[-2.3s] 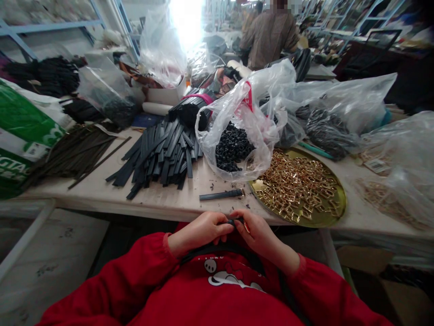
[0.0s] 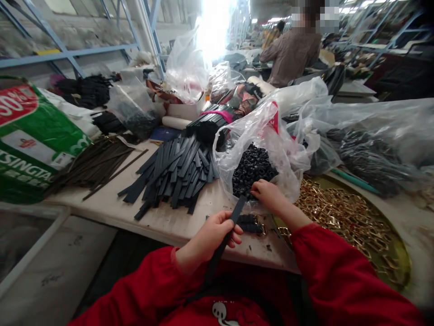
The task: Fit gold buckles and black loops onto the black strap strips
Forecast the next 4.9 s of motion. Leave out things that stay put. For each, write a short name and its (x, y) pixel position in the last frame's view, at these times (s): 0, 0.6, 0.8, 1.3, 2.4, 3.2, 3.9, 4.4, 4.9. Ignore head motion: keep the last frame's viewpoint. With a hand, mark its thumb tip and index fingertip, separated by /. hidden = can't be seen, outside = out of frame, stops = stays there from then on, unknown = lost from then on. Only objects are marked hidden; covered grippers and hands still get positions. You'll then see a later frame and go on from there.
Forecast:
black strap strip: (224, 240) (248, 226) (250, 242) (259, 242) (263, 238) (250, 230) (255, 250) (263, 252) (262, 253)
gold buckle: hidden hidden hidden hidden (322, 212) (263, 241) (268, 240) (258, 252) (255, 256)
small black loop: (253, 189) (265, 217) (261, 234) hidden hidden hidden hidden hidden hidden
left hand: (235, 224)/(239, 220) (245, 232)/(244, 240) (244, 248)/(242, 258) (255, 245)/(252, 229) (261, 242)/(257, 246) (259, 240)/(256, 241) (253, 256)/(250, 265) (263, 267)/(259, 268) (262, 262)/(255, 268)
right hand: (251, 191)/(252, 193) (270, 217)/(263, 213) (264, 234)/(260, 227) (260, 248)/(260, 241) (324, 218)/(322, 219) (267, 241)/(267, 248) (273, 243)/(269, 238) (262, 259)/(260, 252) (268, 253)/(265, 257)

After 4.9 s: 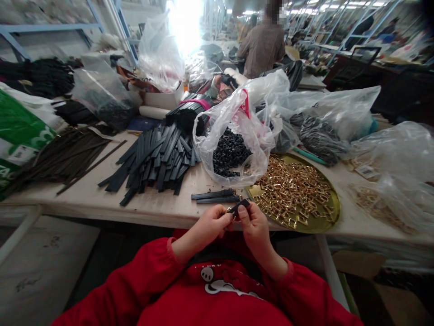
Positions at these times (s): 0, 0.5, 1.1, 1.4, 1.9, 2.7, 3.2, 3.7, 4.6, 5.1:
black strap strip: (236, 209) (230, 199) (222, 180) (225, 186) (233, 200) (230, 200) (224, 211) (231, 217) (223, 193) (212, 199)
gold buckle: (231, 212) hidden hidden hidden hidden (229, 205) (231, 210) (243, 215) (235, 198) (232, 193)
small black loop: hidden hidden (237, 169) (233, 183) (237, 199) hidden hidden hidden hidden hidden
left hand: (235, 214)/(231, 221) (232, 205)/(224, 204) (222, 182)/(222, 187) (227, 188)/(225, 193) (232, 204)/(229, 210) (226, 207)/(229, 198) (228, 212)/(224, 211) (234, 224)/(235, 220) (226, 204)/(226, 191) (171, 177)/(171, 177)
right hand: (240, 207)/(239, 213) (233, 202)/(233, 205) (235, 172)/(237, 174) (234, 186)/(238, 190) (241, 201)/(238, 198) (243, 198)/(238, 203) (232, 212)/(235, 214) (237, 217)/(236, 216) (228, 197)/(227, 197) (226, 191)/(229, 186)

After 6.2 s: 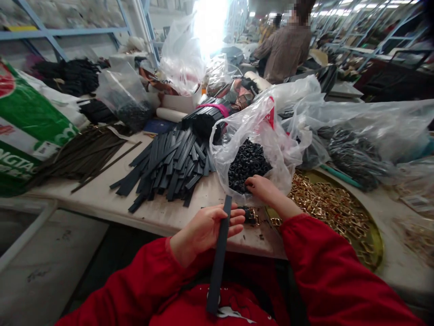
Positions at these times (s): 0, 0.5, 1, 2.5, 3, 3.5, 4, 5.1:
black strap strip: (220, 254) (227, 238) (248, 235) (240, 217) (246, 229) (250, 241) (253, 239) (239, 214)
gold buckle: hidden hidden hidden (252, 226) (256, 239) (249, 242) (247, 244) hidden
small black loop: (248, 187) (254, 201) (255, 231) hidden hidden hidden hidden hidden
left hand: (229, 218)/(237, 207) (241, 214)/(247, 219) (250, 240)/(250, 251) (248, 226)/(244, 229) (247, 238)/(247, 247) (249, 252)/(248, 248) (252, 249)/(247, 252) (241, 219)/(239, 222)
right hand: (248, 187)/(245, 187) (256, 198)/(249, 193) (256, 235)/(252, 227) (255, 235)/(249, 223) (262, 241)/(259, 224) (253, 247)/(256, 247) (257, 238)/(255, 241) (252, 190)/(255, 194)

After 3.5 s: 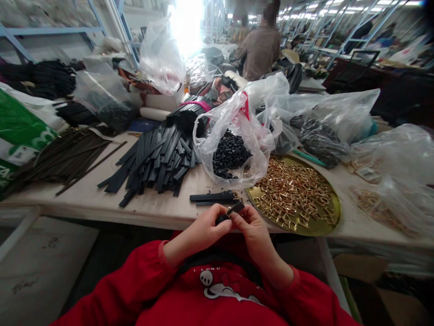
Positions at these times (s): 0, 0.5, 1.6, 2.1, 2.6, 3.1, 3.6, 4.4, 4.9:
black strap strip: (231, 212) (232, 210) (221, 192) (220, 186) (223, 209) (221, 214) (225, 211) (225, 217) (212, 208)
gold buckle: (229, 213) (228, 215) hidden hidden (226, 210) (231, 217) (240, 208) hidden hidden
small black loop: hidden hidden (233, 174) (232, 183) hidden hidden hidden hidden hidden
left hand: (230, 221)/(230, 219) (232, 217)/(228, 222) (223, 196)/(223, 200) (223, 189)/(224, 195) (224, 214)/(230, 202) (226, 215)/(221, 211) (228, 217)/(227, 214) (227, 223)/(227, 228) (178, 174)/(178, 175)
right hand: (232, 214)/(236, 216) (235, 208)/(235, 212) (234, 175)/(236, 178) (235, 182)/(235, 188) (231, 206)/(231, 207) (232, 215)/(228, 218) (231, 207)/(235, 203) (229, 216)/(226, 216) (230, 204)/(235, 198)

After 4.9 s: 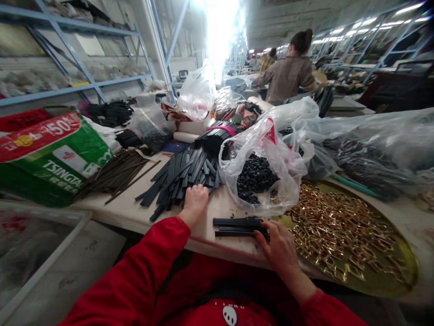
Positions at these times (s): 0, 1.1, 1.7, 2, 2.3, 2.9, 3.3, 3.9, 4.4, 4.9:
black strap strip: (237, 234) (227, 232) (227, 232) (227, 232) (227, 232) (227, 232) (227, 232) hidden hidden hidden
black strap strip: hidden (231, 196) (239, 273) (235, 274) (256, 246) (258, 233) (258, 232) (253, 225) (255, 238) (264, 237)
gold buckle: hidden hidden hidden hidden hidden hidden (306, 210) (263, 230) (256, 236) (258, 242)
left hand: (204, 193)/(204, 194) (228, 198)/(237, 188) (257, 245)/(265, 250) (258, 245)/(261, 255) (254, 247)/(251, 260) (260, 242)/(262, 238) (259, 240)/(257, 248) (261, 234)/(256, 239) (256, 241)/(254, 251) (260, 246)/(256, 252)
right hand: (257, 232)/(262, 225) (273, 189)/(273, 189) (268, 227)/(265, 228) (264, 232)/(262, 232) (260, 242)/(261, 241) (272, 231)/(270, 232) (308, 215)/(305, 218) (260, 236)/(261, 226) (261, 237)/(260, 231) (264, 238)/(262, 244)

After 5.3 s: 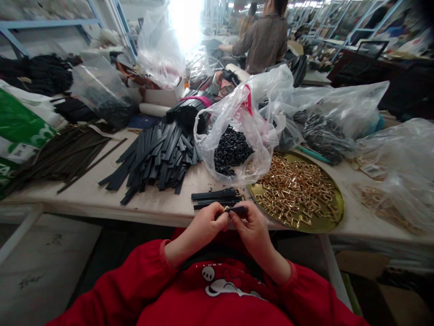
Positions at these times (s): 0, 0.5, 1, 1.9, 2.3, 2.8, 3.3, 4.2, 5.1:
black strap strip: (235, 211) (227, 190) (220, 181) (226, 199) (228, 203) (224, 208) (231, 226) (225, 213) (205, 195)
gold buckle: (226, 209) (220, 194) (221, 196) (224, 200) (229, 200) (235, 201) (244, 224) (237, 209) hidden
left hand: (229, 215)/(225, 222) (228, 200)/(217, 202) (219, 183)/(217, 188) (224, 203)/(229, 194) (225, 203)/(221, 197) (224, 212)/(226, 208) (233, 234)/(236, 227) (223, 215)/(221, 227) (168, 157)/(164, 156)
right hand: (232, 212)/(235, 214) (224, 196)/(227, 201) (231, 170)/(231, 171) (231, 197)/(231, 196) (233, 200)/(232, 201) (232, 203)/(236, 206) (236, 227)/(233, 226) (231, 210)/(226, 206) (217, 197)/(215, 186)

